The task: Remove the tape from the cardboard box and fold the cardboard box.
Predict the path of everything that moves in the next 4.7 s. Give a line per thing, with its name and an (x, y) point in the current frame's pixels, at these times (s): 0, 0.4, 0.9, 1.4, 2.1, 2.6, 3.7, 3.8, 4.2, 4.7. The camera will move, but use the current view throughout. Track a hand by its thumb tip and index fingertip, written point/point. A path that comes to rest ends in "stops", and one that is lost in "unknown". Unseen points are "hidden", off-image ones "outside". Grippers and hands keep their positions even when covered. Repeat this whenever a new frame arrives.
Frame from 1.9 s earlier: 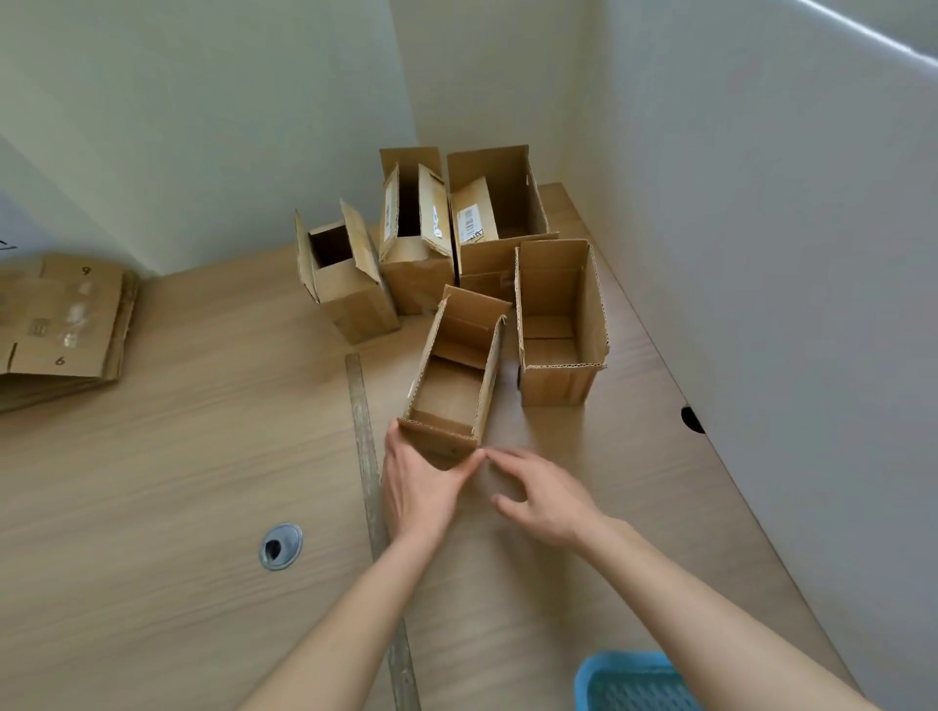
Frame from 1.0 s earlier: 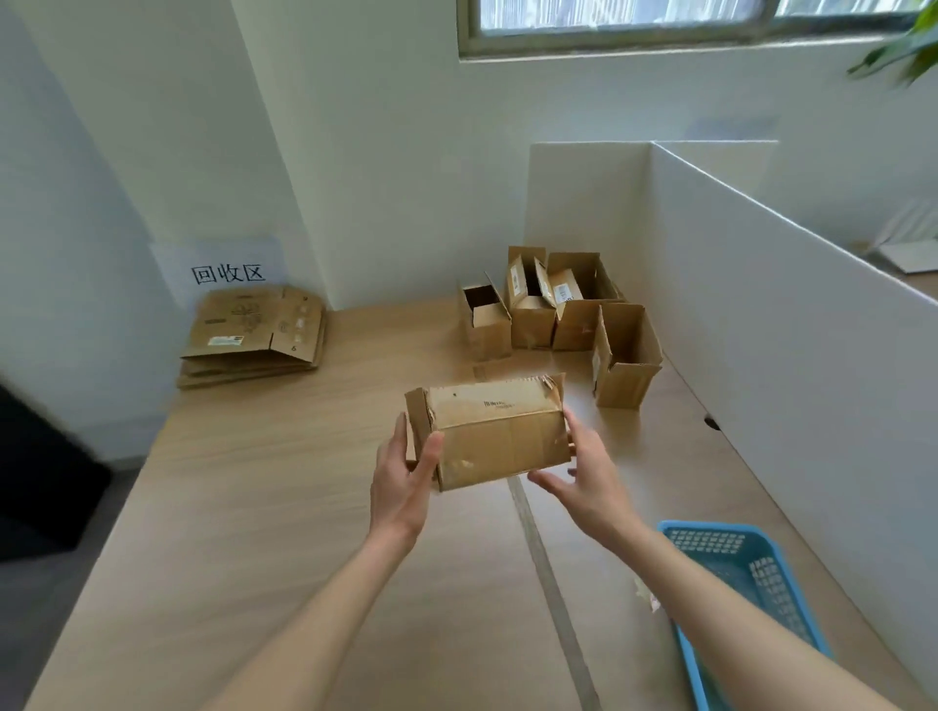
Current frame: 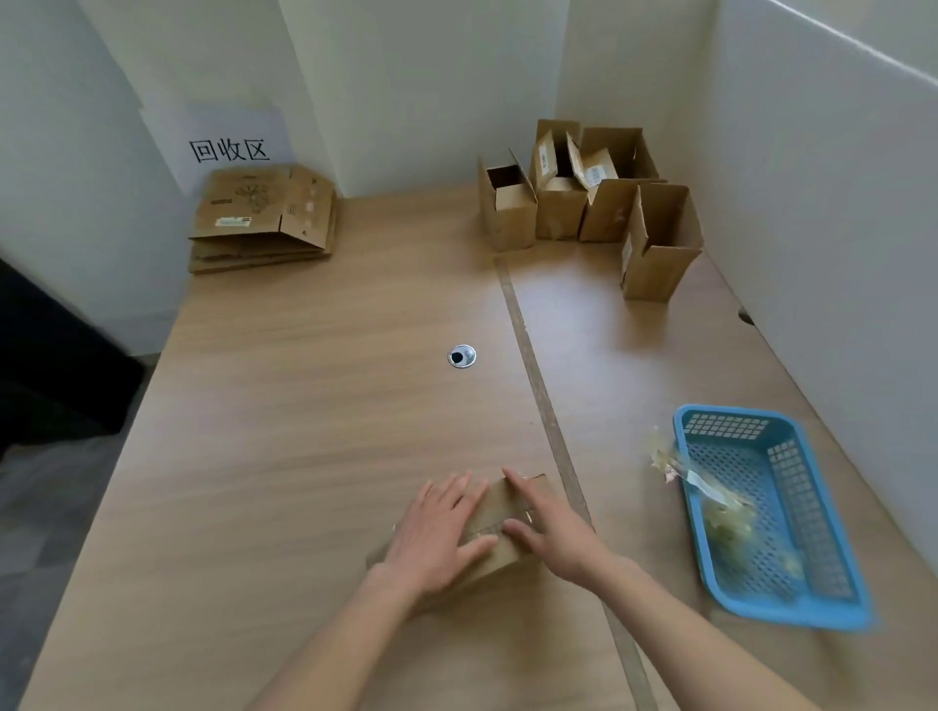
small brown cardboard box: (469, 537) (472, 535) (477, 538) (477, 538) (484, 544) (497, 495) (509, 501) (513, 501) (513, 501) (514, 514)
clear packing tape strip: (495, 525) (495, 525) (555, 543) (559, 525) (539, 530) (522, 511) (526, 528) (528, 529) (528, 524) (537, 484)
left hand: (496, 533)/(486, 471) (507, 540)/(501, 491) (519, 569)/(492, 503) (519, 571)/(500, 501) (513, 592)/(517, 517) (468, 527)/(493, 469) (525, 542)/(505, 472) (528, 541)/(507, 471) (528, 541)/(508, 472) (521, 558)/(514, 477)
right hand: (503, 520)/(506, 463) (523, 554)/(527, 517) (558, 546)/(559, 551) (560, 502)/(567, 509) (533, 508)/(544, 510) (541, 497)/(555, 509) (542, 499)/(545, 530) (530, 538)/(548, 524) (534, 534)/(535, 526) (548, 489)/(547, 490)

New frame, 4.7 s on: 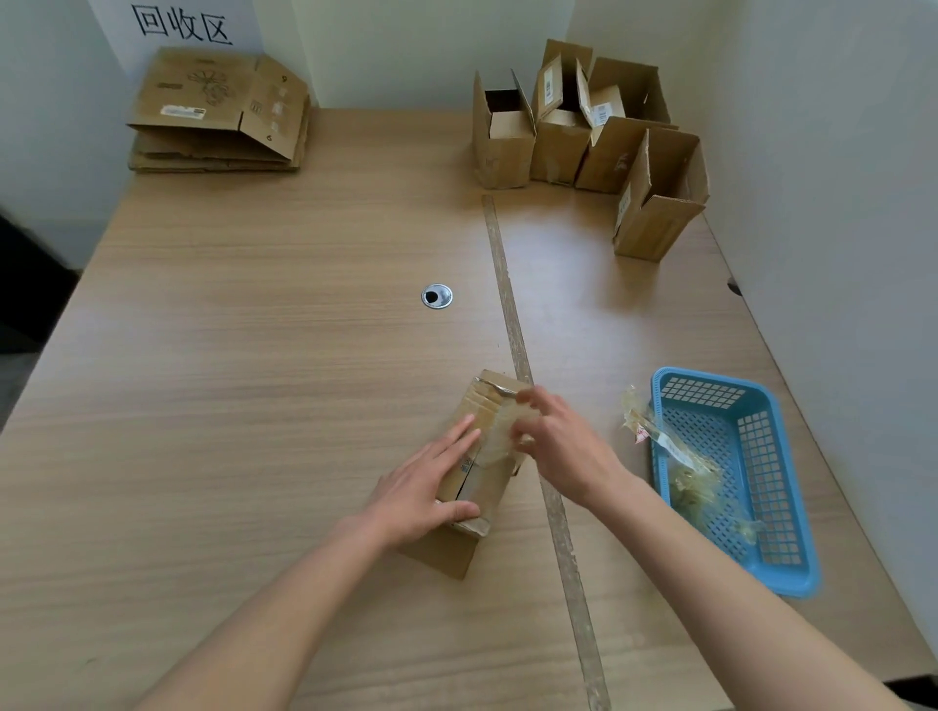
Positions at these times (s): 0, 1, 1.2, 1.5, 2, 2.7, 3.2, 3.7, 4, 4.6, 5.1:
small brown cardboard box: (478, 463) (436, 467) (419, 460) (414, 458) (408, 460) (410, 459) (415, 456) (424, 474) (422, 475) (426, 473) (425, 481)
clear packing tape strip: (507, 432) (597, 438) (610, 428) (543, 466) (481, 473) (478, 477) (502, 483) (513, 469) (514, 471) (505, 463) (501, 471)
left hand: (481, 508)/(482, 425) (425, 516)/(447, 419) (405, 509)/(432, 414) (402, 508)/(429, 411) (400, 508)/(425, 410) (441, 516)/(435, 406) (457, 481)/(455, 399) (483, 481)/(461, 408) (481, 495)/(462, 411) (492, 498)/(459, 409) (484, 500)/(460, 414)
right hand: (516, 441)/(515, 442) (614, 427)/(609, 411) (646, 438)/(628, 421) (638, 377)/(618, 353) (485, 492)/(486, 496) (479, 485)/(483, 492) (488, 452)/(481, 441) (491, 470)/(499, 458) (485, 491)/(493, 466) (489, 477)/(494, 469) (497, 478)/(503, 474)

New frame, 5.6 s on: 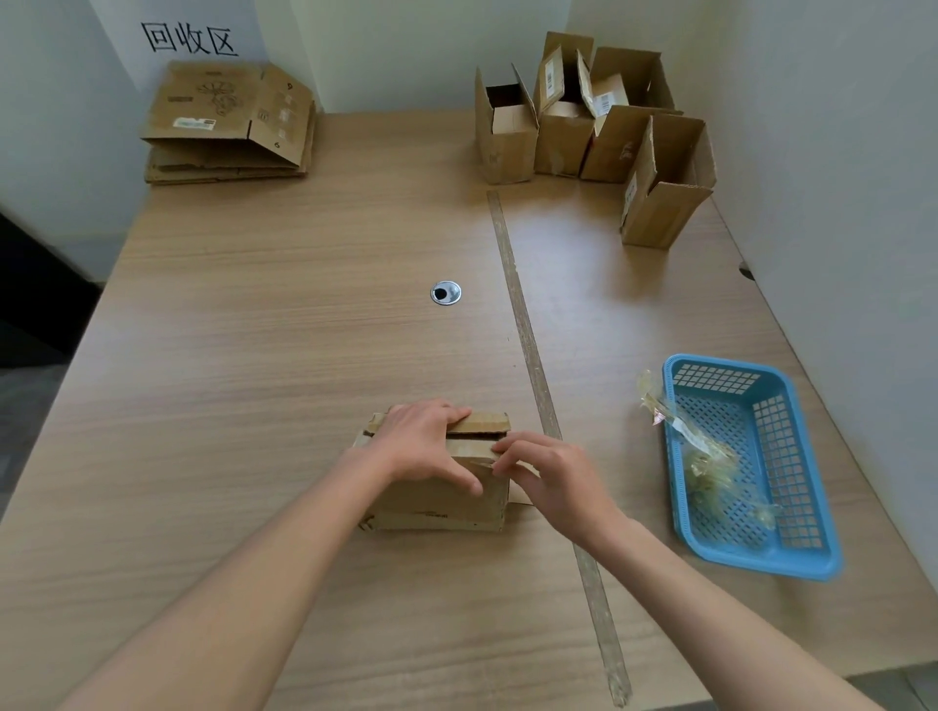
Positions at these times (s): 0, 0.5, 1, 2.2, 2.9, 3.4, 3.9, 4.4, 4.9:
small brown cardboard box: (435, 472) (435, 482) (437, 476) (434, 452) (453, 460) (491, 434) (473, 444) (494, 437) (504, 431)
clear packing tape strip: (504, 457) (507, 458) (519, 452) (549, 424) (552, 470) (555, 482) (593, 431) (716, 430) (718, 448)
left hand: (487, 493)/(471, 406) (484, 497)/(470, 412) (481, 482)/(465, 400) (463, 493)/(469, 400) (484, 517)/(499, 420) (460, 507)/(502, 430) (513, 500)/(504, 429) (538, 489)/(522, 419) (553, 481)/(533, 413)
right hand: (504, 468)/(502, 472) (513, 464)/(515, 466) (519, 441)/(523, 439) (576, 391)/(585, 403) (548, 448)/(538, 438) (552, 469)/(546, 473) (600, 421)/(574, 412) (730, 455)/(727, 439) (712, 502)/(722, 454)

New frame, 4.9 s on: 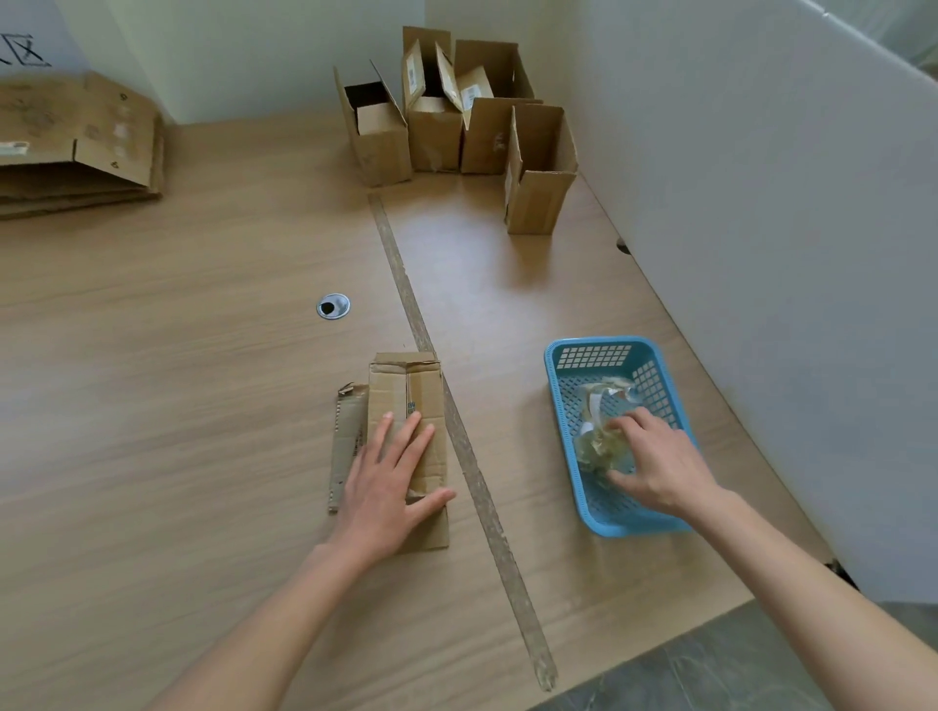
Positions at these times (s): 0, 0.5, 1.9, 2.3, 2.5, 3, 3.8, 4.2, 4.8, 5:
small brown cardboard box: (399, 444) (400, 443) (407, 470) (400, 488) (393, 498) (373, 535) (348, 473) (344, 404) (375, 468) (382, 465)
left hand: (452, 486)/(428, 420) (451, 487)/(427, 420) (399, 474)/(389, 417) (429, 508)/(399, 476) (421, 509)/(373, 519) (380, 561)/(333, 494) (306, 455)/(250, 424) (290, 431)/(213, 383) (337, 482)/(317, 483) (365, 470)/(340, 437)
right hand: (607, 474)/(612, 426) (633, 431)/(632, 424) (464, 462)/(452, 408) (474, 447)/(457, 420) (419, 493)/(444, 446) (419, 496)/(444, 417) (402, 459)/(407, 414) (470, 432)/(404, 391) (397, 469)/(405, 423) (383, 463)/(402, 425)

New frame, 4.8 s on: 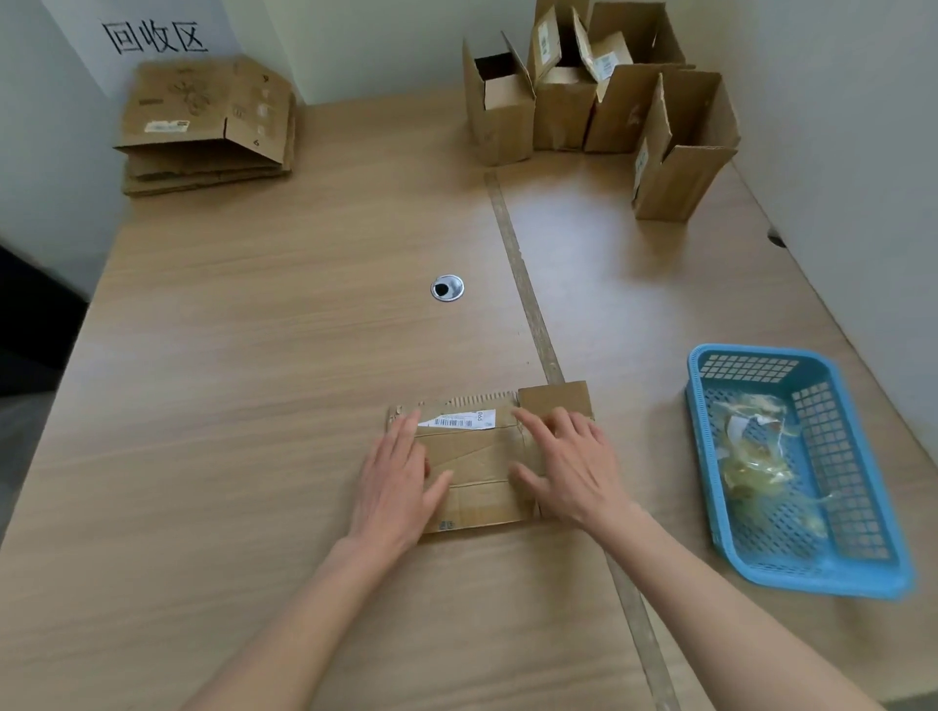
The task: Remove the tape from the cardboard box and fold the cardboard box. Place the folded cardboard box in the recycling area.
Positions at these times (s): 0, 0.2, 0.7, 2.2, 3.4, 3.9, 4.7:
small brown cardboard box: (488, 460) (493, 458) (492, 462) (154, 518) outside outside (156, 67)
left hand: (449, 469)/(427, 467) (476, 460)/(450, 422) (478, 463)/(456, 413) (92, 539)/outside outside outside (121, 53)/(95, 17)
right hand: (512, 464)/(520, 416) (495, 455)/(514, 417) (492, 459)/(495, 407) (190, 520)/(213, 413) outside outside (186, 70)/(217, 32)

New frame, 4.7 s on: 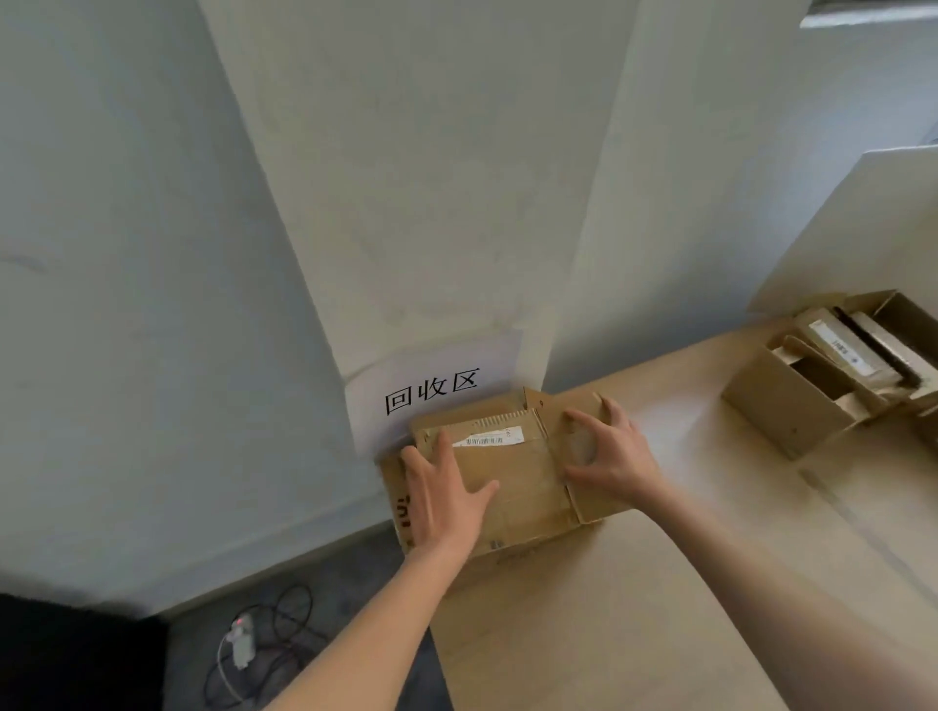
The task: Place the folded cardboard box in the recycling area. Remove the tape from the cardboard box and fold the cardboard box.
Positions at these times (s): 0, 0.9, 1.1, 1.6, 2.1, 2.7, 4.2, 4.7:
small brown cardboard box: (513, 469) (488, 490) (487, 489) (495, 472) stops
left hand: (498, 478)/(440, 428) (493, 505)/(476, 462) (493, 505)/(476, 465) (502, 482)/(483, 436) (532, 537)/(501, 463) unknown
right hand: (560, 472)/(567, 410) (501, 472)/(512, 432) (503, 471)/(514, 430) (521, 455)/(531, 409) (572, 525)/(588, 450) unknown

